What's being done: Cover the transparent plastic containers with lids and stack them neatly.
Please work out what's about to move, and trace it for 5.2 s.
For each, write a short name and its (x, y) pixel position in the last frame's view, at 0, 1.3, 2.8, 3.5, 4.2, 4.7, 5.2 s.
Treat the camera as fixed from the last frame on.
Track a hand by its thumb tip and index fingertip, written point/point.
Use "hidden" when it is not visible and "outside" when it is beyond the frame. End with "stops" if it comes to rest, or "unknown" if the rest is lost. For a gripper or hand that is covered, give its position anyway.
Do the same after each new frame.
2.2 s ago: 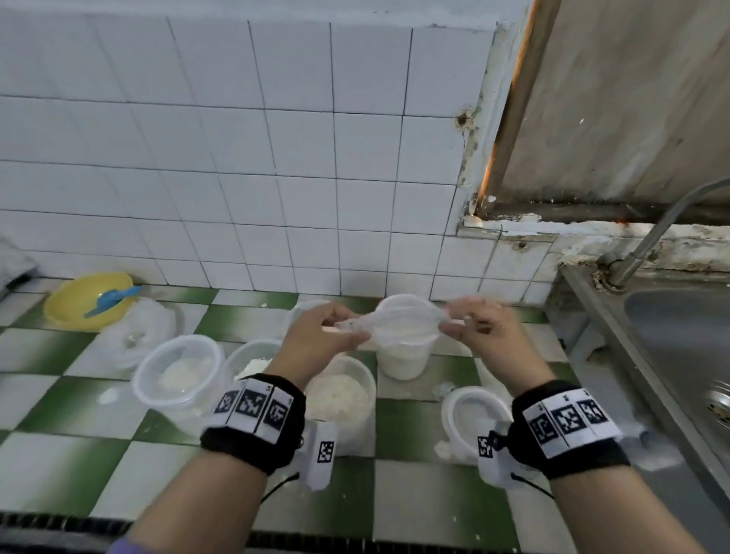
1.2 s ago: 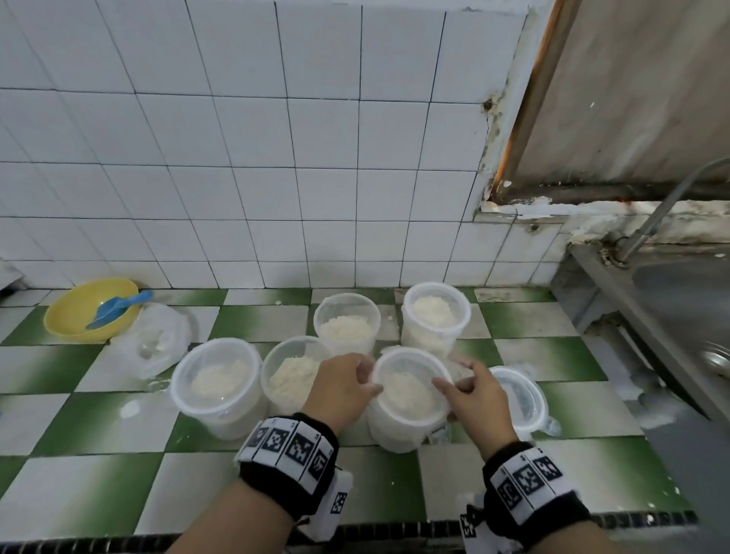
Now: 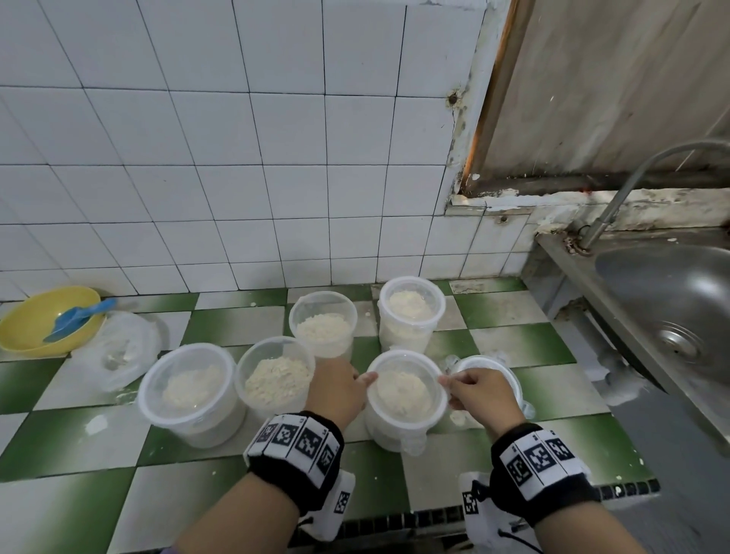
clear plastic container of powder: (401, 411) (399, 385) (407, 379) (383, 381) stops
clear plastic container of powder: (275, 379) (275, 379) (275, 379) (275, 379) (275, 379) (262, 400) (268, 405)
clear round plastic lid: (405, 388) (399, 364) (403, 361) (393, 364) stops
clear round plastic lid: (488, 379) (488, 379) (489, 366) (336, 316) (275, 368) (263, 379) (270, 386)
left hand: (374, 372)/(365, 402) (367, 360)/(367, 385) (385, 345)/(372, 346) (268, 307)/(295, 330) (240, 363)/(234, 359) (224, 361)/(225, 361) (236, 358)/(231, 366)
right hand: (438, 384)/(445, 396) (420, 393)/(428, 366) (509, 374)/(516, 394) (373, 322)/(376, 318) (320, 371)/(317, 348) (295, 368)/(305, 360) (303, 363)/(313, 378)

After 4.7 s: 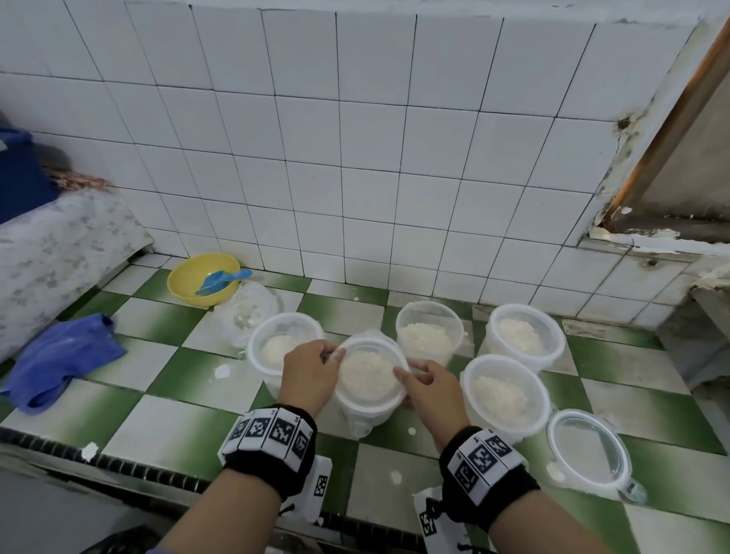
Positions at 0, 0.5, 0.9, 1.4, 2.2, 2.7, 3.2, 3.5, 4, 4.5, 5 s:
clear plastic container of powder: (370, 392) (373, 398) (379, 406) (377, 411) (371, 417) (364, 404) (366, 412) (361, 414) (359, 397) stops
clear round plastic lid: (370, 372) (374, 380) (380, 388) (378, 392) (374, 399) (366, 385) (368, 395) (362, 397) (359, 389) stops
clear round plastic lid: (589, 450) (589, 450) (589, 450) (589, 450) (589, 450) (589, 450) (589, 450) (589, 450) (589, 450) (581, 444) (551, 437)
left hand: (338, 346)/(336, 347) (347, 346)/(341, 353) (356, 358)/(352, 368) (352, 366)/(338, 396) (343, 377)/(346, 370) (330, 383)/(334, 388) (332, 382)/(330, 380) (329, 379)/(328, 374) (427, 360)/(419, 362) (503, 380)/(471, 368) (500, 378)/(469, 362)
right hand: (398, 370)/(406, 365) (405, 367)/(412, 383) (409, 369)/(416, 390) (415, 388)/(425, 412) (407, 397)/(409, 378) (395, 402)/(396, 390) (383, 380)/(379, 359) (385, 374)/(375, 374) (472, 383)/(466, 393) (617, 463)/(633, 465) (590, 454)/(592, 460)

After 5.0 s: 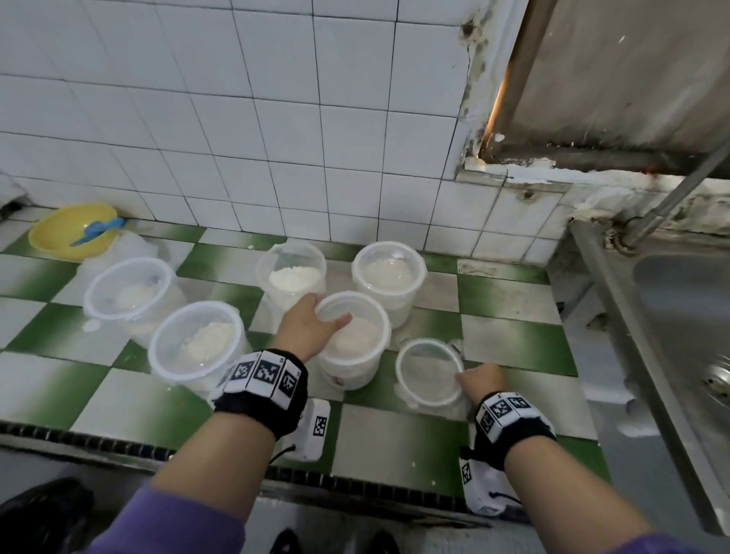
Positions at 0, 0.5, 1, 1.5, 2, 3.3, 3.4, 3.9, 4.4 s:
clear plastic container of powder: (292, 280) (292, 280) (292, 280) (292, 280) (292, 280) (280, 258) (281, 259) (270, 259) (272, 247)
clear round plastic lid: (430, 371) (432, 363) (444, 267) (297, 197) (289, 249) (281, 240) (282, 241) (270, 242) (272, 228)
left hand: (349, 315)/(329, 302) (349, 315)/(330, 305) (322, 256)/(321, 276) (266, 175)/(278, 206) (266, 255)/(269, 237) (266, 239)/(254, 245) (268, 238)/(256, 246) (251, 228)/(254, 232) (252, 235)/(244, 245)
right hand: (459, 384)/(462, 390) (465, 363)/(463, 366) (482, 242)/(470, 247) (339, 192)/(331, 189) (315, 263)/(335, 231) (307, 249)/(310, 253) (309, 250)/(312, 255) (294, 229)/(302, 223) (300, 244)/(300, 242)

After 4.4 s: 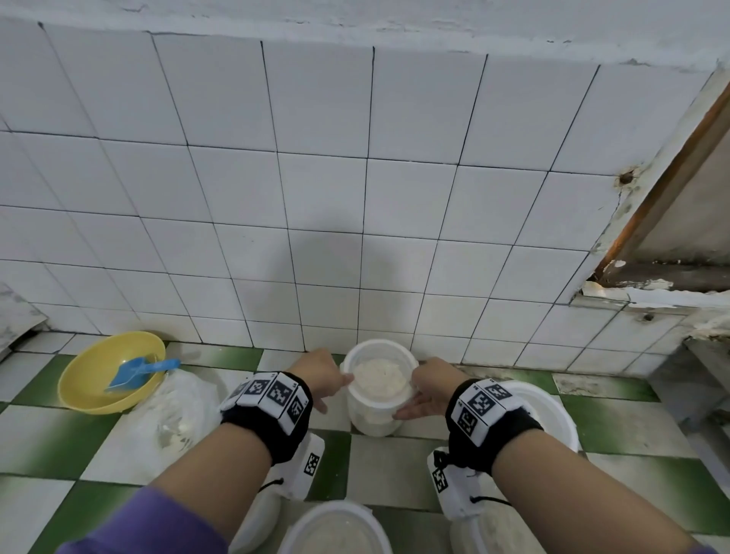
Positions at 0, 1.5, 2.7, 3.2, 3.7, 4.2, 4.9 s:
clear plastic container of powder: (335, 533) (335, 533) (335, 533) (335, 533) (335, 533) outside (347, 461)
clear plastic container of powder: (379, 394) (261, 354) hidden (263, 366) stops
clear plastic container of powder: (260, 520) (260, 520) (214, 358) (245, 300) stops
clear round plastic lid: (335, 531) (335, 531) (335, 531) (335, 531) (335, 531) outside (346, 441)
clear round plastic lid: (380, 372) (261, 335) hidden (261, 346) stops
left hand: (352, 380)/(339, 389) (227, 340)/(219, 357) (170, 326)/(170, 332) (208, 272)/(211, 276) (205, 289)/(204, 305) outside (311, 463)/(301, 466)
right hand: (414, 391)/(407, 383) (275, 364)/(294, 359) (265, 316)/(273, 331) (281, 276)/(290, 289) (288, 316)/(302, 331) (371, 525)/(392, 541) (391, 440)/(387, 446)

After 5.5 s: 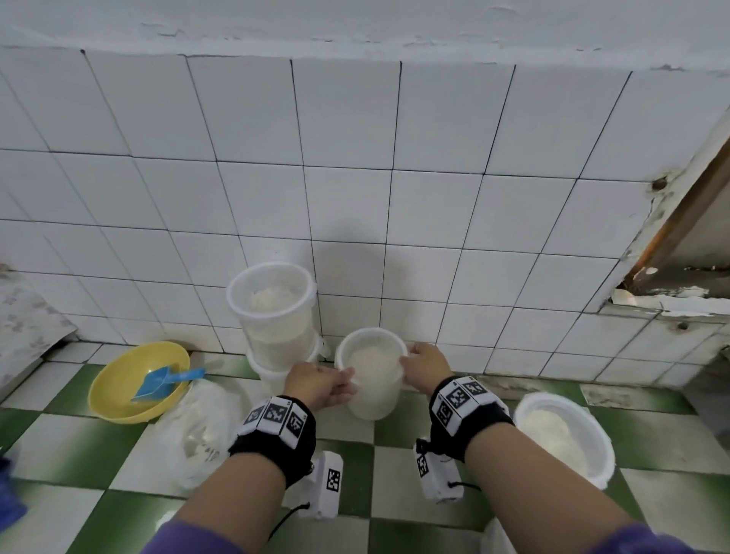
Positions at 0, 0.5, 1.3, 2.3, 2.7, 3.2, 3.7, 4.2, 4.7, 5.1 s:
clear plastic container of powder: (496, 540) (496, 540) (496, 540) (496, 540) (496, 540) outside (499, 455) (454, 380) stops
clear plastic container of powder: (562, 440) (559, 441) (553, 443) (373, 315) (375, 320) stops
clear round plastic lid: outside outside outside outside outside outside (524, 452) (461, 363) stops
left hand: (352, 379)/(345, 386) (389, 404)/(387, 424) (519, 438)/(506, 437) (343, 305)/(337, 306) (346, 306)/(331, 315) (521, 541)/outside (473, 438)/(466, 448) (445, 386)/(435, 364) (410, 418)/(412, 425) (203, 463)/(188, 483)
right hand: (403, 365)/(396, 363) (463, 362)/(463, 352) (596, 445)/(594, 459) (407, 312)/(417, 315) (437, 328)/(444, 340) (554, 500)/(557, 517) (540, 425)/(538, 435) (489, 359)/(487, 366) (497, 401)/(497, 423) (360, 509)/(369, 524)

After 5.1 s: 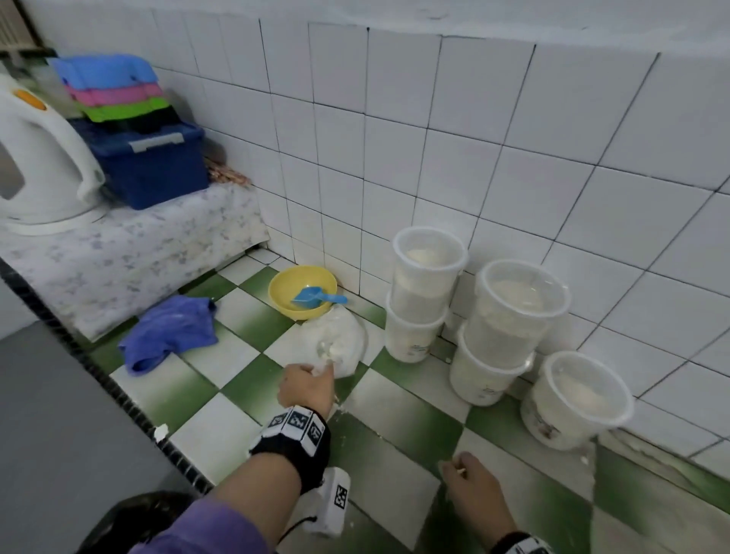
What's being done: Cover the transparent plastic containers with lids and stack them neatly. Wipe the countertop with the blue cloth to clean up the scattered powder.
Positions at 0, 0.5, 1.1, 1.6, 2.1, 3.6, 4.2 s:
white plastic bag: (331, 343) (338, 347) (195, 357) (25, 531) (81, 546) hidden hidden
blue cloth: (169, 331) (169, 331) (169, 331) (169, 331) (169, 331) (188, 328) (212, 363)
left hand: (329, 361)/(313, 371) (303, 346)/(299, 346) (143, 362)/(143, 358) outside outside (171, 329)/(160, 321) (197, 352)/(211, 351)
right hand: (434, 464)/(438, 480) (305, 437)/(304, 449) (197, 424)/(203, 439) (125, 454)/(134, 460) (130, 455)/(139, 462) (202, 386)/(206, 393) (205, 340)/(220, 338)

